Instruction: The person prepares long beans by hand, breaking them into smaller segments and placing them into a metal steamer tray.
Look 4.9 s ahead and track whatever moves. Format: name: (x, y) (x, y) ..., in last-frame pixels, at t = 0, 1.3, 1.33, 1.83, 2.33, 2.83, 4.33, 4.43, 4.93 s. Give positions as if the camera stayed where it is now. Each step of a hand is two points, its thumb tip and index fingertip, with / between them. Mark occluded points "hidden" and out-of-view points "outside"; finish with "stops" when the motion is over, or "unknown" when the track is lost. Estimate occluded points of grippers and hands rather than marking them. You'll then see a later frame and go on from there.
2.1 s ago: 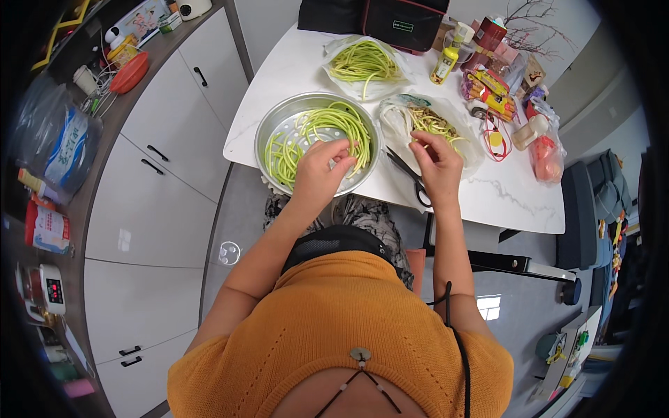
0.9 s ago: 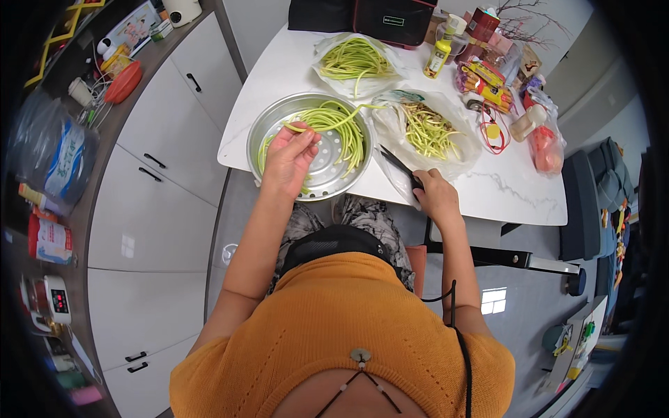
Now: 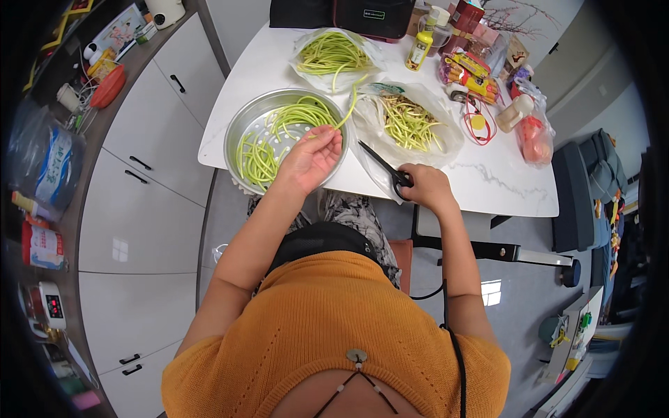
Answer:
black scissors: (389, 170) (413, 158) (413, 157) (411, 166) (404, 177) (386, 165) hidden hidden (389, 164)
long green bean: (348, 113) (388, 134) (388, 135) (381, 136) (333, 127) (270, 157) hidden hidden hidden
long green bean: hidden hidden hidden hidden hidden hidden (342, 122) (344, 117) (320, 93)
left hand: (328, 131)/(326, 127) (381, 137)/(378, 134) (383, 138)/(380, 134) (377, 136)/(377, 132) (324, 134)/(327, 124) (260, 147)/(269, 147) (336, 171)/(333, 169) (336, 171)/(333, 166) (318, 143)/(324, 137)
right hand: (406, 189)/(403, 172) (413, 165)/(408, 161) (413, 164)/(408, 161) (408, 171)/(410, 158) (414, 193)/(414, 174) (395, 180)/(397, 161) (352, 148)/(344, 149) (350, 149)/(342, 150) (337, 169)/(335, 163)

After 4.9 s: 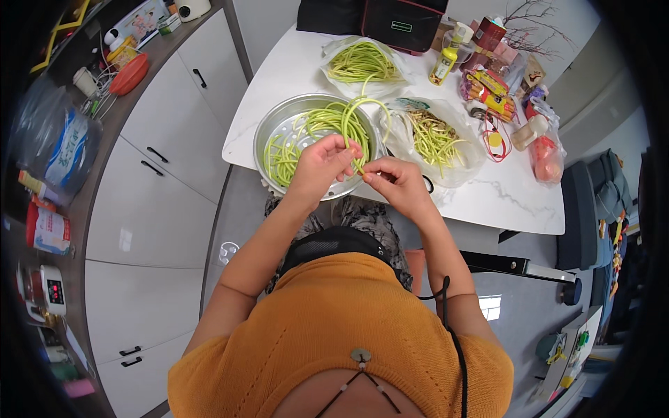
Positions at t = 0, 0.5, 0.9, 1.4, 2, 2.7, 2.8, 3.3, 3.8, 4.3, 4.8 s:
long green bean: (355, 103) (342, 123) (346, 173) (308, 151) (321, 139) (326, 122) (326, 120) (348, 125) (359, 120) (368, 141) (355, 107)
left hand: (352, 152)/(357, 146) (362, 147)/(367, 141) (357, 147)/(361, 131) (352, 149)/(358, 142) (361, 145)/(368, 138) (375, 139)/(377, 129) (378, 141)/(380, 132) (388, 149)/(391, 139) (381, 153)/(385, 145) (346, 159)/(353, 150) (331, 141)/(339, 131)
right hand: (366, 178)/(364, 172) (387, 147)/(389, 144) (373, 130)/(374, 131) (375, 144)/(371, 135) (386, 137)/(383, 131) (386, 147)/(385, 147) (387, 147)/(386, 149) (393, 158)/(393, 162) (395, 157)/(393, 158) (442, 132)/(441, 131) (423, 132)/(423, 123)

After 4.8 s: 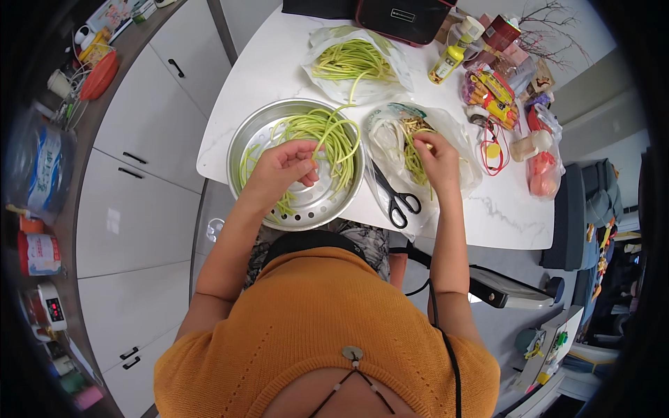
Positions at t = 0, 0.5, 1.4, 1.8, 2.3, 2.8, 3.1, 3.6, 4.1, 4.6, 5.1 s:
long green bean: (341, 122) (345, 110) (361, 120) (355, 146) (359, 124) (355, 152) (374, 169) (354, 172) (278, 181) hidden hidden
left hand: (312, 163)/(322, 148) (311, 154)/(320, 140) (310, 157)/(321, 145) (306, 166)/(315, 154) (330, 155)/(327, 125) (350, 158)/(360, 142) (368, 184)/(368, 173) (346, 160)/(354, 154) (282, 173)/(285, 167) (282, 191)/(280, 185) (281, 182)/(278, 180)
right hand: (417, 144)/(418, 134) (420, 146)/(420, 137) (398, 147)/(382, 154) (402, 147)/(401, 142) (391, 159)/(391, 152) (385, 167)/(384, 156) (385, 163)/(389, 156) (427, 148)/(429, 141) (407, 153)/(408, 149) (336, 162)/(335, 158) (333, 167)/(331, 166)

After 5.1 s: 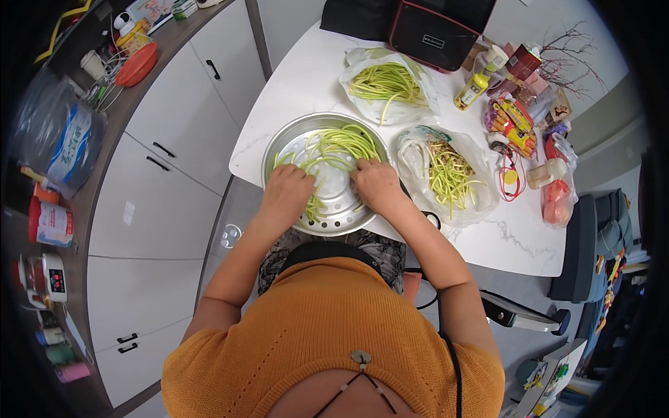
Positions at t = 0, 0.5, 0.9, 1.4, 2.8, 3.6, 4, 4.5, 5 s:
long green bean: hidden hidden (350, 116) (393, 134) (381, 136) (384, 138) (368, 140) (379, 161) (378, 166)
left hand: (311, 189)/(309, 187) (330, 184)/(326, 181) (329, 184)/(327, 181) (373, 175)/(377, 174) (368, 171)/(360, 172) (373, 180)/(371, 188) (369, 171)/(368, 172) (366, 172)/(369, 160) (365, 171)/(368, 162)
right hand: (361, 181)/(359, 180) (364, 172)/(362, 170) (365, 150)/(368, 147) (390, 151)/(389, 151) (391, 178)/(392, 179) (393, 170)/(392, 166) (388, 183)/(390, 176) (402, 172)/(401, 169) (404, 172)/(406, 165)

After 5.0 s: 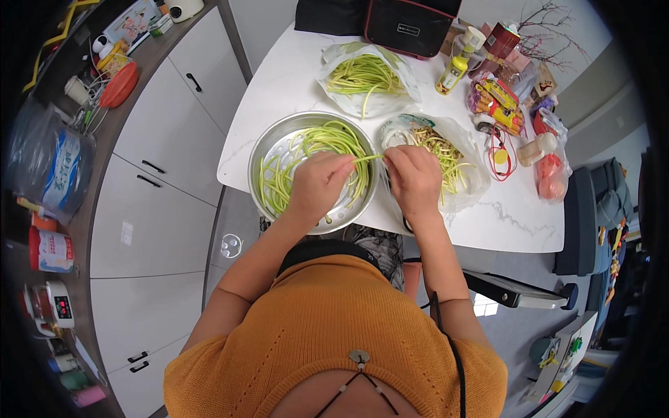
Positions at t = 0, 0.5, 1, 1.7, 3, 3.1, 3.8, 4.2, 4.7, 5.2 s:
long green bean: (361, 159) (364, 181) (357, 163) (364, 163) (351, 163) (351, 163) (293, 149) hidden hidden hidden
left hand: (348, 165)/(350, 157) (360, 179)/(363, 174) (346, 171)/(352, 167) (353, 171)/(357, 165) (340, 153)/(348, 151) (338, 151)/(347, 149) (295, 159)/(290, 141) (285, 171)/(284, 169) (285, 175)/(283, 172) (325, 164)/(327, 152)
right hand: (388, 162)/(388, 155) (422, 149)/(416, 148) (438, 145)/(441, 136) (386, 164)/(385, 163) (365, 178)/(362, 172) (365, 178)/(363, 172) (440, 156)/(443, 146) (349, 171)/(345, 165) (338, 165)/(336, 160) (363, 151)/(364, 142)

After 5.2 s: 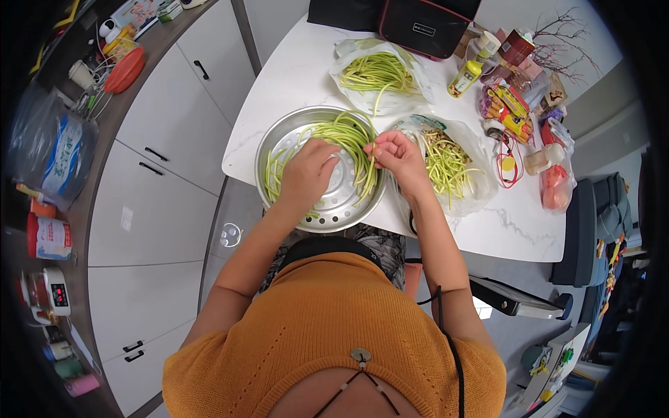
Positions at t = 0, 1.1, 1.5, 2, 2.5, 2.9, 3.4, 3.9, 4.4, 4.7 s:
long green bean: (366, 120) (392, 147) (388, 150) (390, 160) (386, 154) (385, 155) (384, 159) (377, 165) (360, 150) (361, 150)
left hand: (334, 161)/(337, 148) (358, 171)/(359, 165) (363, 175)/(361, 169) (364, 180)/(363, 176) (360, 175)/(358, 169) (362, 180)/(361, 169) (375, 163)/(386, 142) (374, 170)/(380, 160) (331, 133)/(334, 127) (334, 135)/(335, 129)
right hand: (374, 150)/(375, 141) (407, 171)/(398, 140) (403, 171)/(394, 141) (406, 164)/(399, 152) (409, 156)/(402, 149) (406, 161)/(401, 153) (391, 174)/(394, 168) (389, 173)/(392, 167) (416, 165)/(419, 159) (441, 159)/(444, 147)

